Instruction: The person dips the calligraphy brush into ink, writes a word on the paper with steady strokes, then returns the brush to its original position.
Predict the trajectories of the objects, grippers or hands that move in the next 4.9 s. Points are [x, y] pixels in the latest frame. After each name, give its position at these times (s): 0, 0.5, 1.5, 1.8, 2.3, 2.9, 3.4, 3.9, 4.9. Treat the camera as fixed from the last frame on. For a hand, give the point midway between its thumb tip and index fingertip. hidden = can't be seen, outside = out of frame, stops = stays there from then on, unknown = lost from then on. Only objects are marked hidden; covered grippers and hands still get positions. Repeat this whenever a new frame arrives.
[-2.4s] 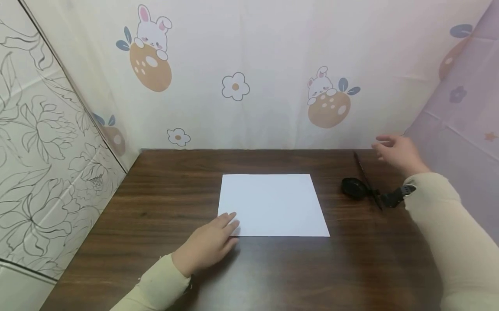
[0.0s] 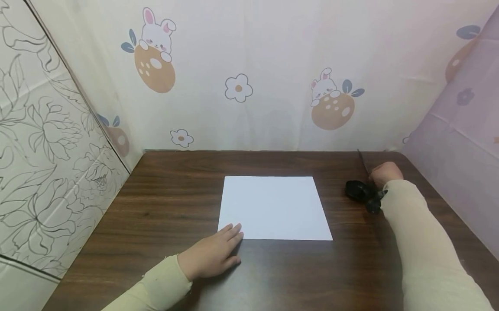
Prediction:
dark calligraphy brush: [370, 179] [377, 166] [385, 136] [383, 136] [380, 142] [379, 150] [381, 154] [385, 156] [396, 144]
right hand: [381, 180] [387, 165] [393, 133] [392, 132] [390, 142] [388, 153] [389, 156] [396, 154] [406, 145]

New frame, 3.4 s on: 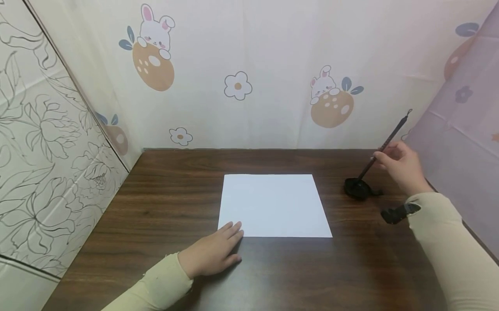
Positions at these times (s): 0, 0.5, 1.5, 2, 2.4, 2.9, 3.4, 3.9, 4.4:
dark calligraphy brush: [380, 151] [385, 153] [396, 141] [386, 135] [363, 132] [325, 129] [287, 137] [265, 145] [248, 151]
right hand: [388, 154] [395, 152] [405, 143] [393, 135] [368, 133] [330, 130] [293, 138] [270, 146] [253, 152]

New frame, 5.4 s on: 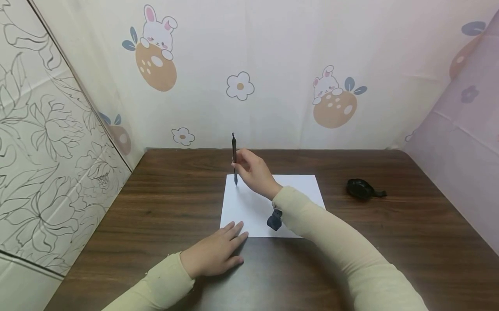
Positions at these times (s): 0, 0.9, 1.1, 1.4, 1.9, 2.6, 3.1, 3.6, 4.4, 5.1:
dark calligraphy brush: [235, 162] [233, 168] [233, 170] [233, 172] [231, 175] [239, 155] [240, 158] [241, 162] [244, 168] [244, 171]
right hand: [239, 163] [237, 170] [237, 171] [236, 172] [235, 176] [243, 159] [245, 160] [245, 163] [248, 168] [249, 171]

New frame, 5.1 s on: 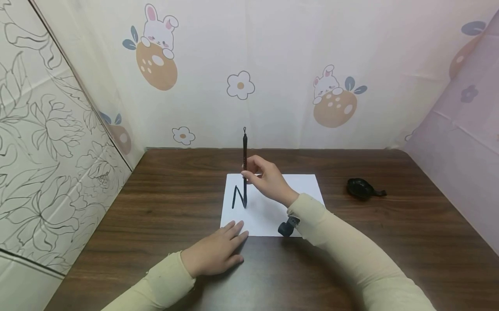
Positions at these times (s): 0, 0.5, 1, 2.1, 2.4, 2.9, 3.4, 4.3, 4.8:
dark calligraphy brush: [245, 170] [247, 165] [249, 165] [250, 156] [252, 154] [253, 153] [254, 155] [253, 160] [256, 164]
right hand: [250, 171] [252, 166] [253, 166] [255, 156] [257, 153] [259, 151] [259, 155] [258, 161] [261, 165]

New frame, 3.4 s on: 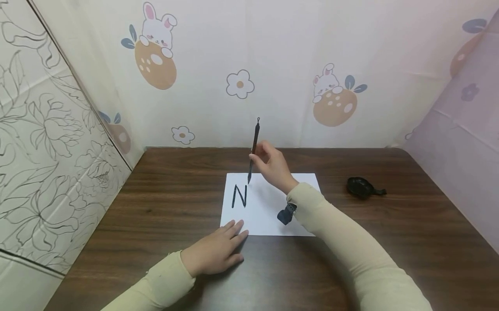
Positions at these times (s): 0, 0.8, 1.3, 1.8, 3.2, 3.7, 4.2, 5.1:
dark calligraphy brush: [253, 154] [253, 160] [256, 163] [259, 167] [263, 166] [265, 162] [269, 156] [273, 150]
right hand: [258, 154] [258, 160] [260, 164] [263, 168] [268, 167] [270, 162] [273, 156] [278, 150]

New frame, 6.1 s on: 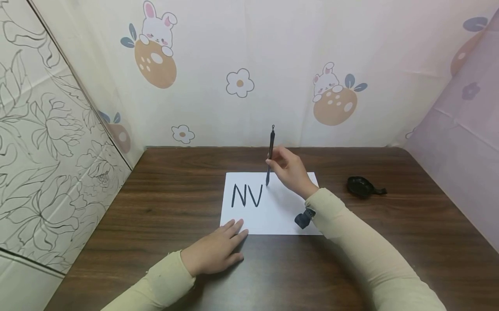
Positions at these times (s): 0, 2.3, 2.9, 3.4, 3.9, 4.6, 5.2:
dark calligraphy brush: [270, 158] [274, 168] [286, 152] [284, 153] [282, 156] [282, 162] [283, 168]
right hand: [275, 159] [279, 170] [291, 154] [290, 154] [288, 157] [288, 163] [288, 169]

